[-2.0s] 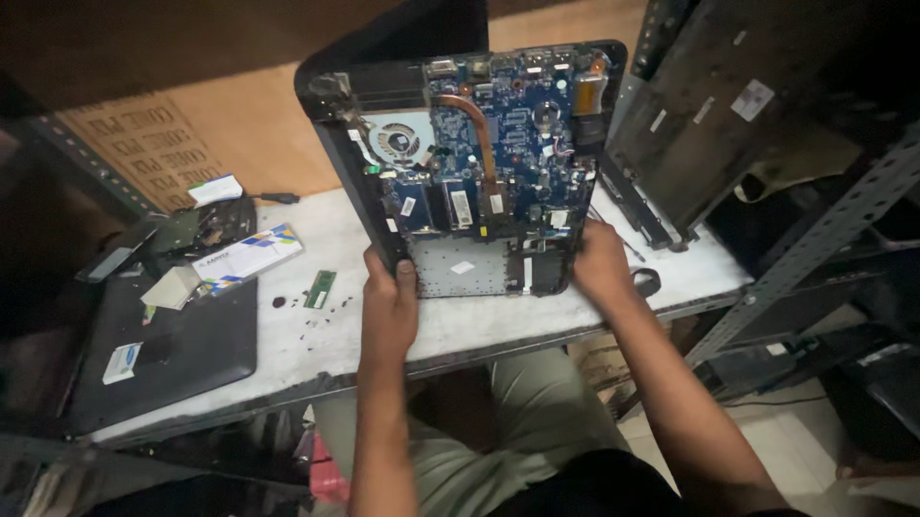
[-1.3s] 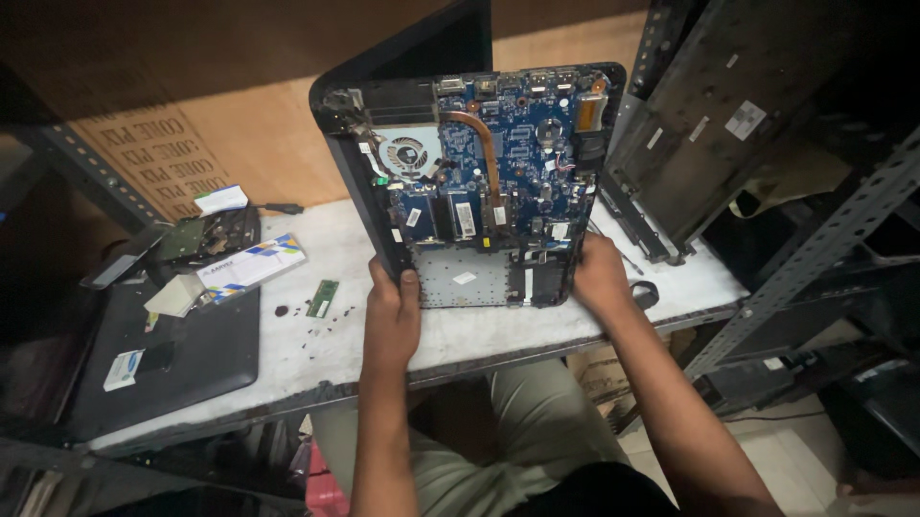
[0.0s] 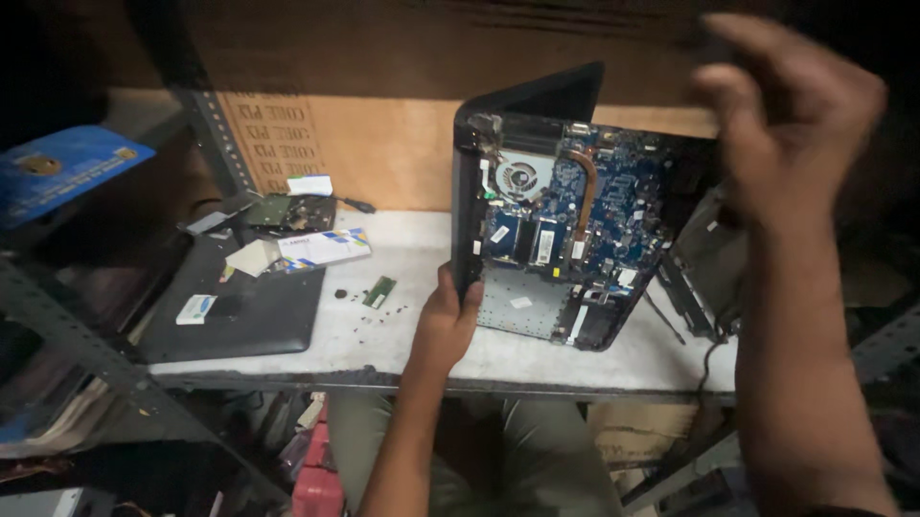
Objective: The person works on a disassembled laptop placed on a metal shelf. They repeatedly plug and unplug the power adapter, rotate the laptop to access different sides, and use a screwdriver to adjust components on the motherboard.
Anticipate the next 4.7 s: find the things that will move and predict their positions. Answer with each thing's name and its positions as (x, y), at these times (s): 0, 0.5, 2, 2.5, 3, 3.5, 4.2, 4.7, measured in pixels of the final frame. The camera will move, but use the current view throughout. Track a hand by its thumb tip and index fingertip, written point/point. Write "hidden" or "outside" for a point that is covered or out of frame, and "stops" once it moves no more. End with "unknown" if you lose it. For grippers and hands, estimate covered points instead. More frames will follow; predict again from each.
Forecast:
black power adapter cable with strap: (714, 333) (601, 278) (648, 277) (610, 271) (595, 270) (590, 262) stops
right hand: (707, 59)/(717, 29) (496, 101)/(486, 69) (497, 112)/(508, 85) (490, 130)/(496, 131) (482, 128)/(499, 137) (481, 124)/(513, 110) (484, 125)/(507, 120) (479, 125)/(511, 103)

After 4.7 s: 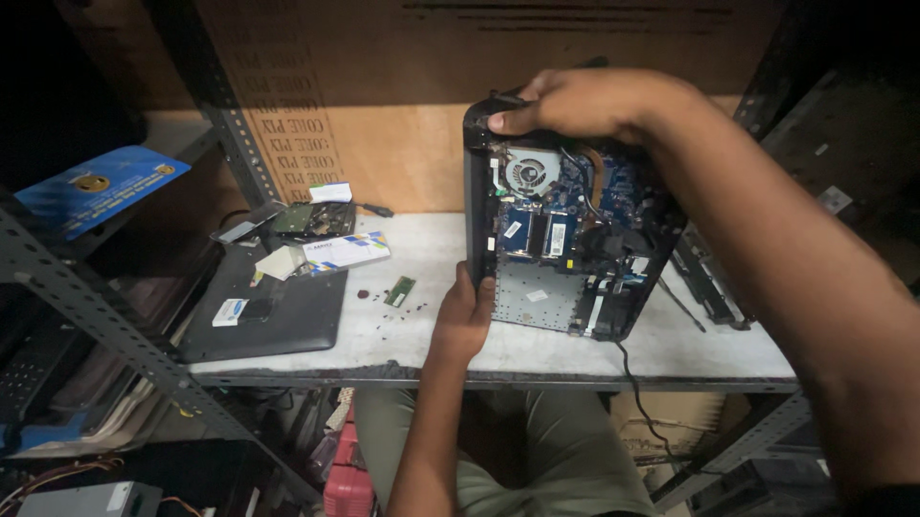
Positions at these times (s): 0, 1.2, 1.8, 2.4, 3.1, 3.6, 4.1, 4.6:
right hand: (497, 130)/(526, 109) (493, 128)/(521, 114) (495, 129)/(517, 136) (493, 129)/(516, 130) (494, 130)/(516, 134) (493, 130)/(521, 115) (485, 92)/(501, 131) (500, 73)/(514, 101)

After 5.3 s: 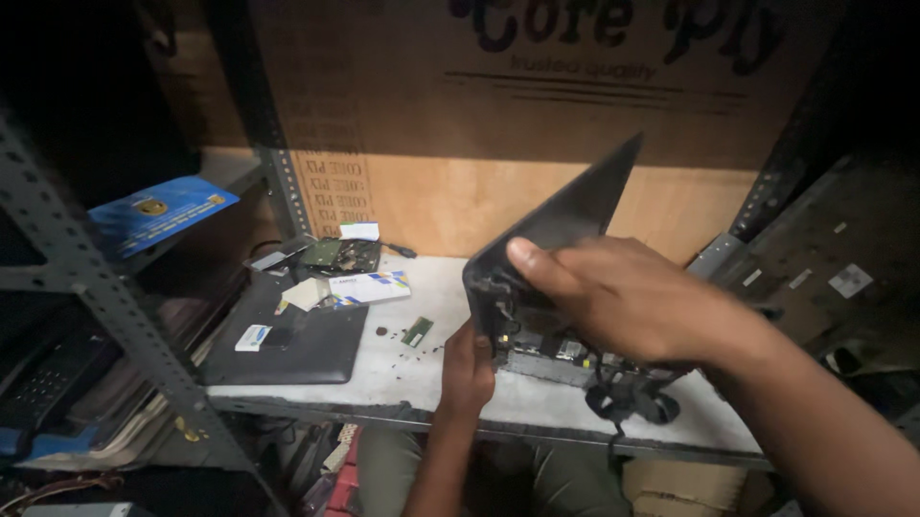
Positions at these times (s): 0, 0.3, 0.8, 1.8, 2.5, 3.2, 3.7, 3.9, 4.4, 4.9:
open black laptop with exposed blue motherboard: (568, 323) (560, 324) (556, 327) (566, 320) (565, 316) (574, 284) (581, 282) stops
black power adapter cable with strap: (630, 398) (623, 424) (598, 426) (600, 395) (600, 405) (603, 326) (604, 322) stops
left hand: (484, 333)/(501, 313) (480, 330)/(499, 316) (477, 335)/(496, 314) (475, 349)/(484, 315) (475, 338)/(492, 314) (488, 330)/(490, 306) (492, 326)/(488, 302) (490, 332)/(490, 303) (494, 328)/(494, 305) (505, 330)/(497, 299)
right hand: (530, 242)/(597, 322) (529, 241)/(551, 317) (528, 260)/(498, 285) (550, 188)/(522, 245) (543, 183)/(517, 236) (539, 117)/(522, 172) (546, 106)/(527, 172) (551, 111)/(531, 168) (553, 121)/(535, 164) (558, 124)/(557, 128)

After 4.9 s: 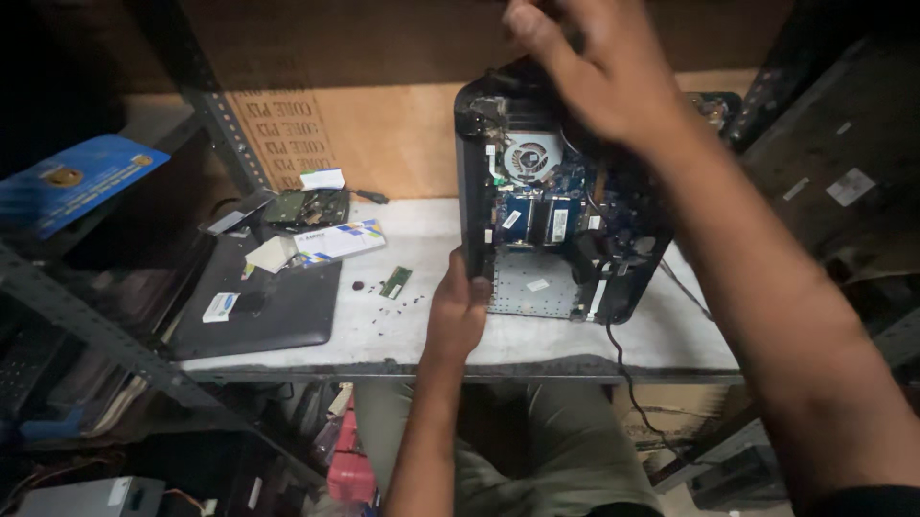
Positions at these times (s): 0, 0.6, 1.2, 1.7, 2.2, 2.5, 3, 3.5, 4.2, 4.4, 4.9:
black power adapter cable with strap: (589, 251) (583, 254) (583, 254) (583, 254) (582, 255) (581, 255) (583, 256) (576, 254) (572, 392) stops
left hand: (484, 275)/(473, 244) outside (487, 272)/(477, 252) (488, 269)/(474, 252) (486, 268)/(473, 249) (480, 269)/(470, 248) (477, 271)/(467, 250) (478, 271)/(468, 250) (482, 291)/(477, 298) (481, 289)/(479, 295) (469, 279)/(469, 286)
right hand: (519, 21)/(520, 29) outside/(151, 515) outside/(264, 509) (704, 112)/(691, 104) unknown

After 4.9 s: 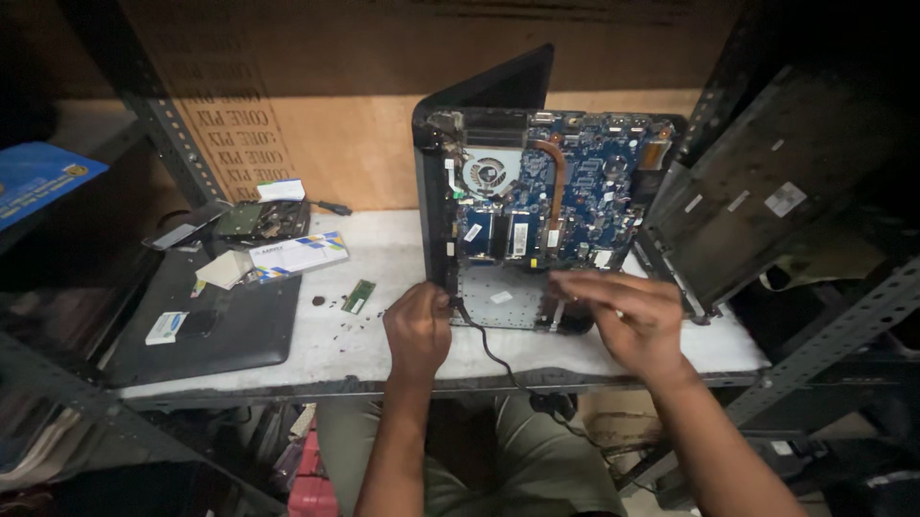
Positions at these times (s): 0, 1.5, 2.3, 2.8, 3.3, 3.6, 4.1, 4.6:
right hand: (589, 298)/(565, 288) (615, 173)/(637, 170) (614, 166)/(631, 108) (617, 176)/(629, 168) (644, 185)/(634, 180) (621, 183)/(619, 182) (621, 167)/(629, 160) (613, 189)/(615, 175)

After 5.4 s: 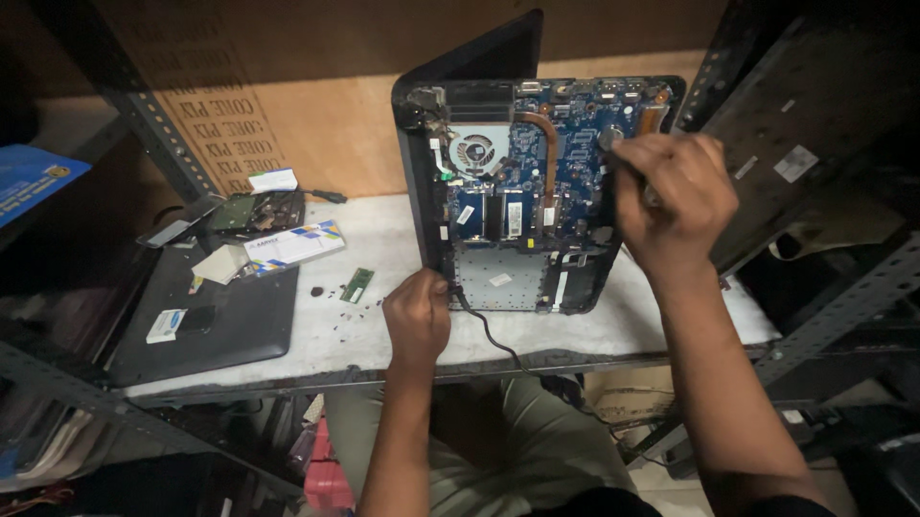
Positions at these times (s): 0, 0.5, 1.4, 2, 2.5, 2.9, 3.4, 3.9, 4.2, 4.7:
right hand: (619, 153)/(618, 147) (618, 160)/(612, 149) (607, 151)/(668, 66) (605, 144)/(646, 85) (607, 141)/(643, 84) (601, 149)/(641, 100) (609, 164)/(619, 130) (608, 160)/(594, 149) (647, 158)/(609, 147) (632, 150)/(626, 143)

